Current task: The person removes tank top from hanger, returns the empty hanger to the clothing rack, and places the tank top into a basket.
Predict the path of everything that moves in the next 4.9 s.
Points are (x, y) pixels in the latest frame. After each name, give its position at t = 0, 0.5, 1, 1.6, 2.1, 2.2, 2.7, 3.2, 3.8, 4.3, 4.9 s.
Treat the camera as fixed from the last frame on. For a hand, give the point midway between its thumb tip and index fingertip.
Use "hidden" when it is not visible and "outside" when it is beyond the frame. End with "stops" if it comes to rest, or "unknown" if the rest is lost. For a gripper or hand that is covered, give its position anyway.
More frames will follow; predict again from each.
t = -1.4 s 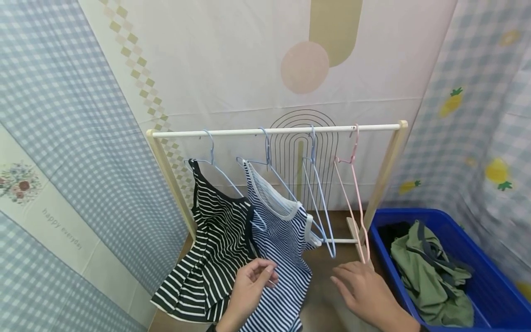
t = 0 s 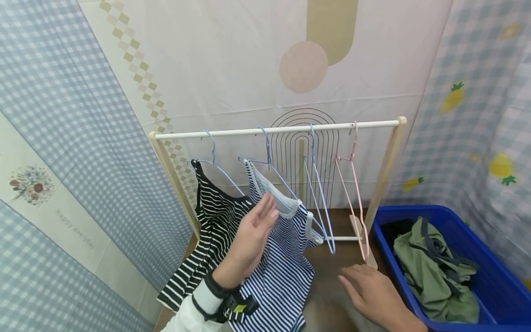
blue and white striped tank top: (284, 256) (284, 256) (282, 260) (281, 260) (282, 260) (281, 260) (279, 259) (279, 259) (277, 269) (276, 281) (278, 289)
light blue clothes hanger: (284, 186) (284, 186) (282, 188) (280, 189) (279, 189) (279, 189) (280, 184) (284, 186) (284, 203) (286, 226) (291, 242)
left hand: (275, 202) (279, 184) (288, 181) (288, 182) (287, 182) (287, 182) (287, 178) (292, 181) (295, 205) (298, 226) (302, 241)
right hand: (340, 276) (341, 280) (344, 280) (345, 282) (343, 285) (343, 285) (344, 287) (346, 287) stops

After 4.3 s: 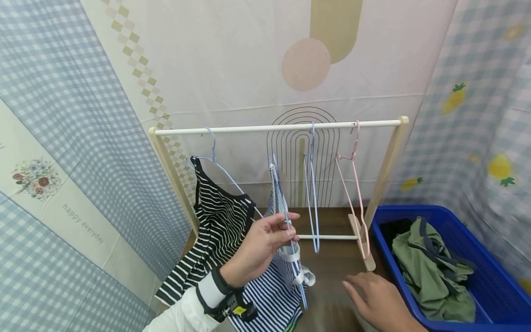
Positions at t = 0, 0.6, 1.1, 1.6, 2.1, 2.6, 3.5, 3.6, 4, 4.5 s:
blue and white striped tank top: (277, 280) (280, 288) (279, 291) (279, 291) (281, 291) (282, 290) stops
light blue clothes hanger: (287, 225) (291, 241) (290, 242) (291, 242) (293, 241) stops
left hand: (299, 225) (303, 240) (300, 242) (301, 241) (303, 241) stops
right hand: (345, 283) (347, 283) (344, 282) (342, 280) (333, 271) (312, 274) (310, 280) stops

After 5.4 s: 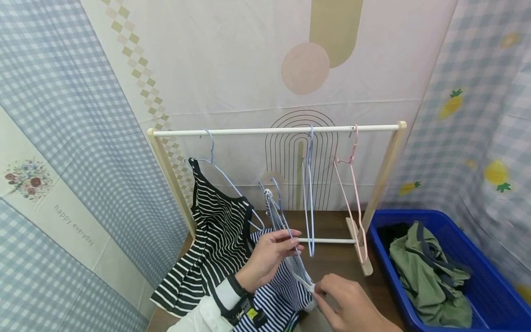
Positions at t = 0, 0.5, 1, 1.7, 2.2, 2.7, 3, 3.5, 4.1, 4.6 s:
light blue clothes hanger: (291, 238) (291, 236) (289, 236) (289, 248) (291, 252) (289, 255) (288, 255) (289, 257) stops
left hand: (302, 237) (301, 234) (298, 233) (301, 247) (301, 253) (299, 256) (299, 257) (299, 262) (300, 264) (300, 267)
right hand: (316, 295) (321, 307) (323, 308) (316, 290) (313, 289) (310, 270) (305, 241) (291, 226) (291, 224) (291, 221)

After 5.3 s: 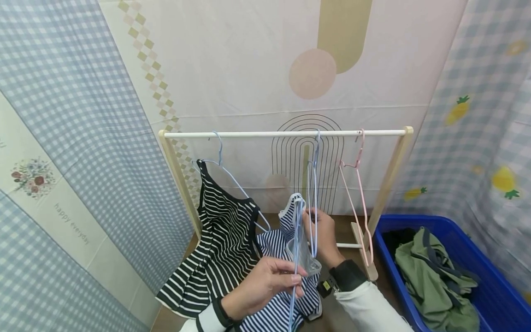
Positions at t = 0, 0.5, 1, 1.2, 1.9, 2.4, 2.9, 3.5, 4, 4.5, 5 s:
blue and white striped tank top: (287, 258) (287, 255) (286, 296) (286, 297) (281, 298) (280, 298) (278, 296) (272, 288) stops
light blue clothes hanger: (296, 264) (298, 263) (294, 261) (292, 260) (288, 258) (287, 258) (294, 251) (292, 216) (288, 195) (284, 200) (283, 200)
left hand: (305, 277) (306, 282) (303, 276) (302, 273) (299, 271) (298, 270) (305, 260) (302, 216) (296, 189) (291, 192) (289, 193)
right hand: (304, 212) (309, 207) (303, 230) (299, 247) (301, 283) (302, 285) (300, 281) (298, 283) stops

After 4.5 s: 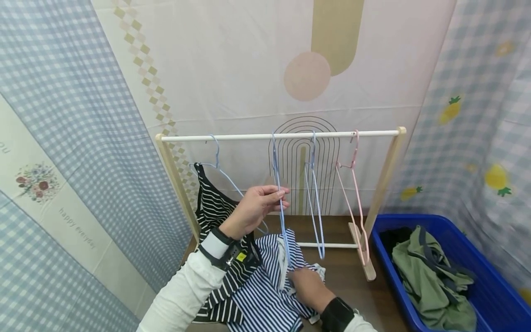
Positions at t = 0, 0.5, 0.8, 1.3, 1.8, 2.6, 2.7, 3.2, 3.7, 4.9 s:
blue and white striped tank top: (271, 289) (271, 288) (271, 288) (272, 287) (278, 294) (282, 297) (282, 297) (283, 293) (288, 289) (371, 260)
left hand: (288, 194) (287, 194) (287, 195) (281, 209) (289, 254) (293, 268) (293, 268) (288, 268) (288, 272) (287, 274)
right hand: (298, 286) (298, 286) (298, 286) (299, 288) (299, 291) (299, 291) (298, 292) (301, 295) (309, 289) (415, 221)

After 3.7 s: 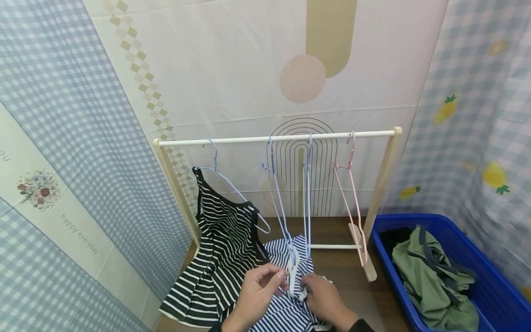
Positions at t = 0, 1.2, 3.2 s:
blue and white striped tank top: (289, 291) (371, 261) (457, 222)
right hand: (309, 291) (413, 221) (530, 175)

